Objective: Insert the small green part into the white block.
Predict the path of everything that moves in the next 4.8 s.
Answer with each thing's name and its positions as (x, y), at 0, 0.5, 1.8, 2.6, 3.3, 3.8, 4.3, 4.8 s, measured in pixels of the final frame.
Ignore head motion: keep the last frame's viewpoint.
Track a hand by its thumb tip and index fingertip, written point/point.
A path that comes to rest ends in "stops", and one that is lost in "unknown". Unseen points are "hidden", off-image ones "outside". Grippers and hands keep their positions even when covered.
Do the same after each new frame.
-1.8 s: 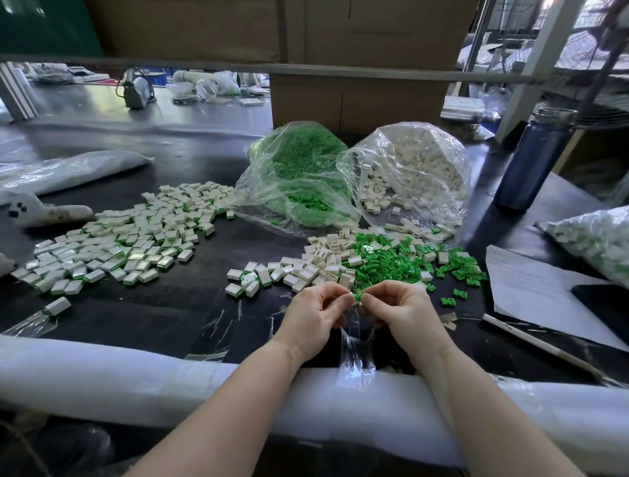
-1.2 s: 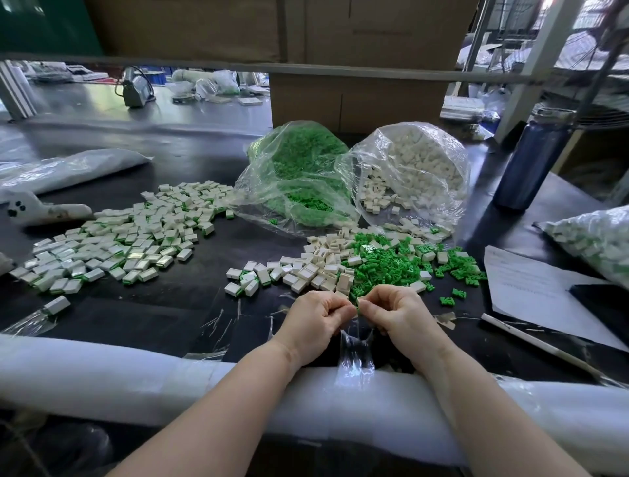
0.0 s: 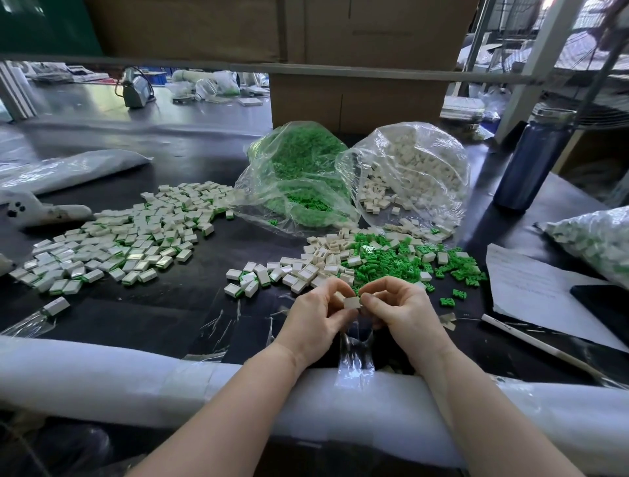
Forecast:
left hand: (357, 309)/(357, 297) (353, 288)/(357, 289) (355, 297)/(357, 297) (357, 297)/(358, 299) (355, 301)/(358, 301) (361, 299)/(362, 287) (356, 292)/(360, 294) (356, 293)/(361, 292)
right hand: (358, 298)/(357, 297) (357, 283)/(356, 288) (357, 297)/(360, 306) (357, 296)/(360, 306) (356, 300)/(360, 309) (359, 290)/(359, 293) stops

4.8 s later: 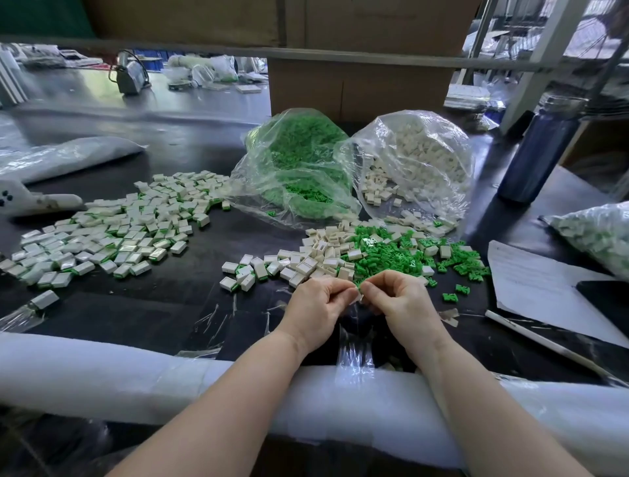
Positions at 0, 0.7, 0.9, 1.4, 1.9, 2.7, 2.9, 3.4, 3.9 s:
left hand: (357, 288)/(361, 286) (354, 284)/(361, 281) (352, 286)/(360, 281) (357, 296)/(363, 300) (358, 298)/(365, 300) (358, 288)/(364, 284) (365, 293)/(370, 287) (365, 302)/(374, 295) (365, 303)/(375, 298)
right hand: (358, 284)/(357, 290) (361, 283)/(361, 282) (360, 282)/(362, 281) (357, 290)/(358, 293) (356, 294)/(359, 299) (360, 274)/(345, 279) (358, 278)/(339, 290) (352, 286)/(339, 295) (352, 290)/(343, 296)

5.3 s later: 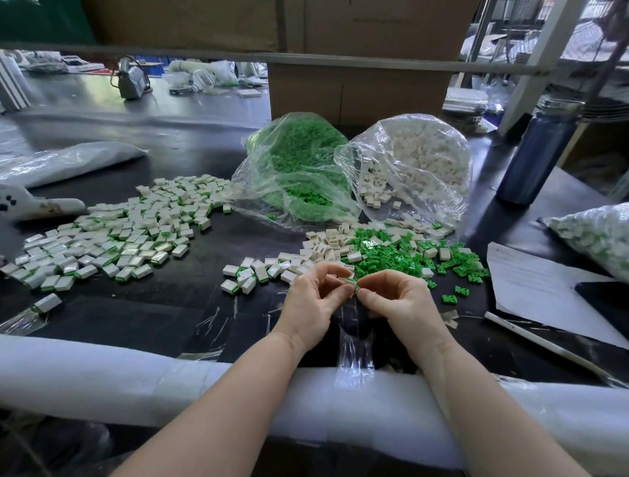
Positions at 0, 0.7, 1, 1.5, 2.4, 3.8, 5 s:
white rectangular block: (349, 282) (359, 290) (359, 293) (360, 296) (358, 294) (357, 289) (363, 290)
left hand: (352, 287)/(355, 277) (362, 298)/(357, 284) (363, 300)/(354, 289) (363, 305)/(357, 293) (364, 304)/(357, 292) (351, 287)/(351, 287) (361, 299)/(356, 284)
right hand: (353, 293)/(354, 287) (354, 293)/(355, 294) (355, 294)/(354, 295) (355, 297)/(354, 299) (357, 295)/(354, 296) (360, 283)/(354, 288) (363, 280)/(358, 301)

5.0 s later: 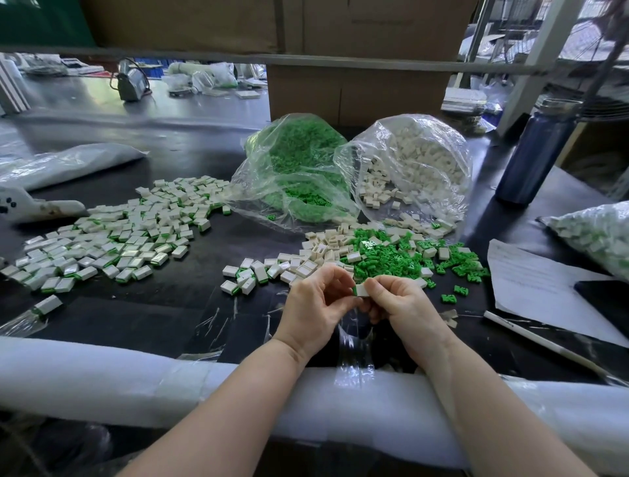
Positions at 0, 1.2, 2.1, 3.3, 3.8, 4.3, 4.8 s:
white rectangular block: (362, 290) (360, 291) (359, 293) (352, 291) (354, 328) stops
left hand: (360, 299)/(355, 284) (362, 298)/(357, 285) (362, 298)/(358, 288) (353, 291)/(349, 284) (355, 296)/(361, 278) (356, 298)/(353, 280) (353, 307)/(355, 298)
right hand: (362, 280)/(357, 300) (360, 281)/(357, 305) (358, 284)/(353, 305) (358, 283)/(357, 289) (389, 285)/(381, 278) (371, 290)/(369, 284) (387, 287)/(381, 278)

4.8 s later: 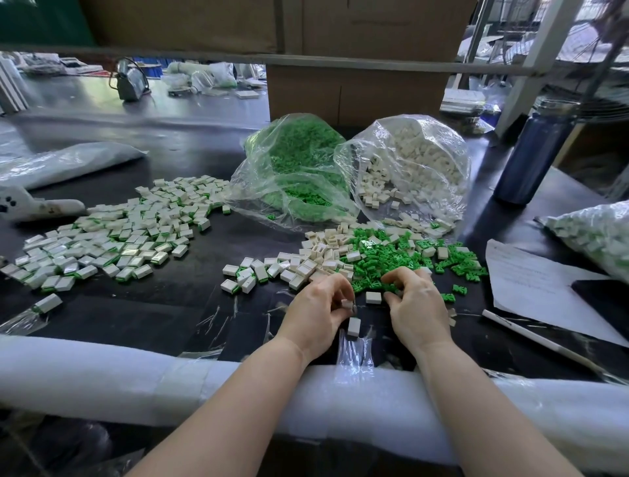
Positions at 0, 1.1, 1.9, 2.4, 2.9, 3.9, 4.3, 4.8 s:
white rectangular block: (347, 304) (348, 289) (350, 290) (350, 292) (350, 289) (350, 297) stops
small green plastic insert: (387, 286) (376, 276) (356, 290) (356, 291) (356, 287) (358, 290) stops
left hand: (353, 305)/(355, 297) (351, 291)/(355, 283) (353, 290)/(354, 284) (353, 293)/(355, 287) (351, 290)/(354, 285) (358, 301)/(355, 289) (349, 290)/(353, 287) (353, 290)/(356, 289)
right hand: (386, 286)/(381, 277) (372, 279)/(367, 272) (359, 291)/(351, 288) (359, 289)/(352, 288) (357, 284)/(356, 290) (358, 291)/(358, 290) (355, 291)/(355, 295) (354, 292)/(356, 297)

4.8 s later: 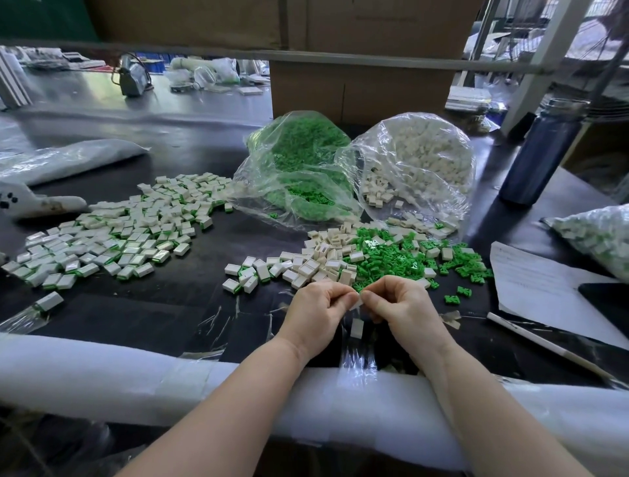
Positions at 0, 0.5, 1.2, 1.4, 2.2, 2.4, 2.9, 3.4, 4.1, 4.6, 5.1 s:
left hand: (356, 291)/(359, 290) (355, 298)/(359, 295) (365, 297)/(369, 290) (366, 301)/(369, 291) (367, 304)/(371, 297) (363, 305)/(369, 300) (362, 307)/(367, 302) stops
right hand: (358, 293)/(359, 298) (354, 297)/(358, 298) (357, 284)/(344, 301) (354, 287)/(346, 297) (352, 291)/(339, 299) (351, 291)/(341, 301) (350, 291)/(339, 301) (353, 292)/(343, 304) stops

